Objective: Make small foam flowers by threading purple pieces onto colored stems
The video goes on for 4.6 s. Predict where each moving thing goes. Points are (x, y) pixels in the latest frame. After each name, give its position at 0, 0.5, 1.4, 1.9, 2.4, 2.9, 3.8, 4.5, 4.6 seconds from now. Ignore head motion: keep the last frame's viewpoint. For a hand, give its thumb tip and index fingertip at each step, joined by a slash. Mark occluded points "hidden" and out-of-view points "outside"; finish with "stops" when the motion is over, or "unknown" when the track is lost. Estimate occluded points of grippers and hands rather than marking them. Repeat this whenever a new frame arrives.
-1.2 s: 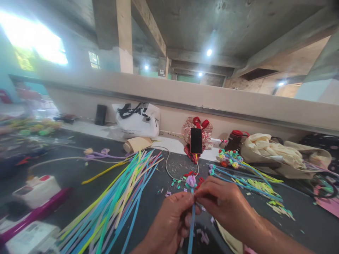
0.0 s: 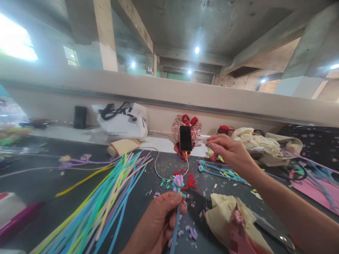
purple foam flower on blue stem: (179, 196) (178, 195) (176, 193) (177, 193) (183, 198) (186, 207) stops
left hand: (180, 195)/(183, 208) (179, 195)/(180, 207) (179, 192)/(181, 206) (181, 192)/(181, 207) (186, 200)/(184, 213) (190, 208)/(189, 218) (191, 211)/(189, 218) (191, 208)/(189, 216) (190, 206)/(189, 215)
right hand: (212, 146)/(207, 149) (227, 104)/(224, 105) (184, 191)/(184, 199) (183, 196)/(183, 197) (195, 193)/(195, 197) (196, 199)/(195, 203) (195, 196)/(192, 202) (194, 196)/(191, 202) (194, 195)/(190, 201)

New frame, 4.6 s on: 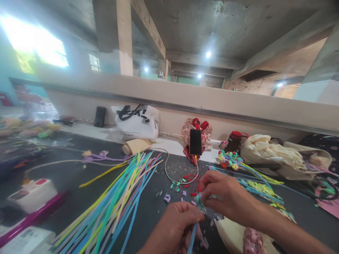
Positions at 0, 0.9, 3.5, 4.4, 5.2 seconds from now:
purple foam flower on blue stem: (199, 211) (189, 192) (171, 183) (178, 183) (183, 175)
left hand: (203, 212)/(202, 221) (191, 199)/(194, 199) (176, 184)/(172, 187) (189, 192)/(183, 195) (188, 181)/(187, 178)
right hand: (207, 201)/(203, 206) (194, 218)/(187, 223) (186, 223)/(182, 224) (192, 217)/(198, 227) (215, 214)/(210, 224)

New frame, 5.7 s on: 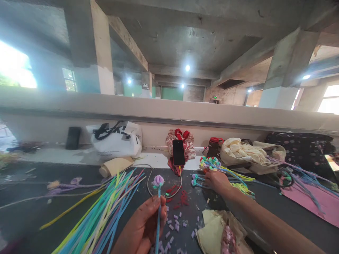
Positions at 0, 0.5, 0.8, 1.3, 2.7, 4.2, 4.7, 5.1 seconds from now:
purple foam flower on blue stem: (159, 197) (163, 196) (161, 198) (158, 196) (165, 202) (160, 197) (161, 196) (158, 196)
purple and teal foam flower on blue stem: (201, 179) (201, 179) (197, 177) (175, 172) hidden (100, 221) (88, 223) (91, 221)
left hand: (164, 202)/(163, 200) (168, 205)/(166, 200) (168, 202)/(165, 201) (160, 206)/(161, 201) (166, 206)/(169, 207) (159, 205)/(156, 204) (158, 203)/(158, 206) (157, 200)/(158, 207)
right hand: (208, 180)/(207, 183) (203, 177)/(203, 179) (205, 183)/(204, 186) (191, 169)/(193, 171) (182, 210)/(179, 208) (162, 217)/(163, 220) stops

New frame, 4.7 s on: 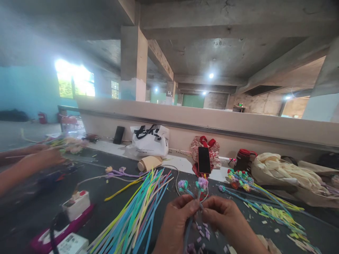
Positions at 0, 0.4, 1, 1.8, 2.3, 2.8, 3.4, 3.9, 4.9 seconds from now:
purple and teal foam flower on blue stem: (190, 193) (188, 192) (189, 194) (192, 193) (200, 195) (195, 194) (190, 193) (190, 191) (190, 188)
left hand: (199, 201)/(197, 204) (198, 199)/(197, 205) (197, 199)/(194, 210) (195, 202)/(194, 211) (200, 217)/(203, 227) (201, 213)/(198, 217) (196, 197)/(192, 204) (194, 199)/(190, 206) (196, 198)/(193, 196)
right hand: (201, 214)/(202, 217) (201, 213)/(203, 217) (202, 218)/(198, 220) (207, 214)/(204, 218) (211, 203)/(214, 209) (210, 206)/(210, 210) (208, 217)/(208, 224) (203, 207)/(201, 213) (198, 198)/(197, 205)

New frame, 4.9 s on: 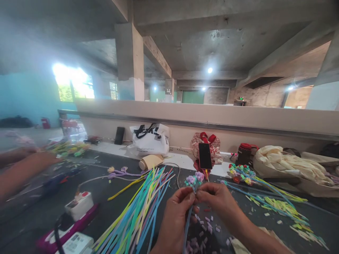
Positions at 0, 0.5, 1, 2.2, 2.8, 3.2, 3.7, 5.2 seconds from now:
purple foam flower on blue stem: (196, 186) (196, 187) (195, 184) (220, 220) (226, 215) (217, 200) (197, 184) (192, 181)
purple and teal foam flower on blue stem: (190, 184) (187, 190) (186, 184) hidden (214, 206) (205, 198) (190, 185) (184, 187)
left hand: (196, 194)/(193, 192) (195, 193)/(194, 195) (192, 190)/(190, 193) (204, 220)/(209, 230) (210, 215)/(208, 221) (208, 206)/(206, 213) (193, 192)/(192, 197) (192, 192)/(191, 194)
right hand: (198, 194)/(197, 201) (199, 196)/(195, 202) (197, 194)/(193, 200) (209, 205)/(206, 211) (216, 206)/(215, 208) (206, 199)/(203, 201) (197, 199)/(194, 206) (192, 188)/(194, 193)

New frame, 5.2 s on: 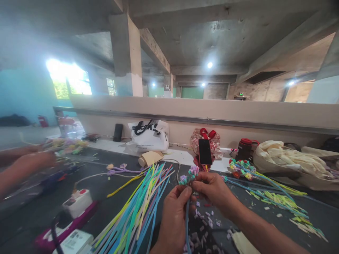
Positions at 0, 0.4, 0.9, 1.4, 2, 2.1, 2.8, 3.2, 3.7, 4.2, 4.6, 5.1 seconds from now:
purple foam flower on blue stem: (192, 177) (193, 177) (195, 175) (189, 173) (190, 172) (191, 171) (192, 172) (190, 173) (187, 175) (191, 184) (200, 178) (191, 178)
purple and teal foam flower on blue stem: (184, 183) (186, 181) (180, 184) (177, 183) (177, 180) (179, 179) (179, 182) (179, 182) (176, 180) (188, 186) (187, 183) (178, 180)
left hand: (192, 188)/(191, 190) (195, 186)/(194, 187) (189, 184)/(188, 186) (186, 183)/(184, 184) (183, 181)/(183, 181) (184, 182)/(183, 180) (187, 183)/(186, 189) (186, 183)/(186, 186) (184, 182)/(182, 189) (198, 193)/(197, 200) (195, 190)/(194, 193) (186, 185)/(184, 186)
right hand: (192, 184)/(194, 189) (193, 184)/(195, 190) (192, 182)/(191, 187) (187, 185)/(187, 191) (187, 185)/(185, 187) (188, 185)/(186, 187) (192, 180)/(193, 185) (189, 180)/(191, 186) (194, 200)/(191, 203) (200, 183)/(197, 185) (197, 188)/(199, 194) (189, 196)/(190, 207)

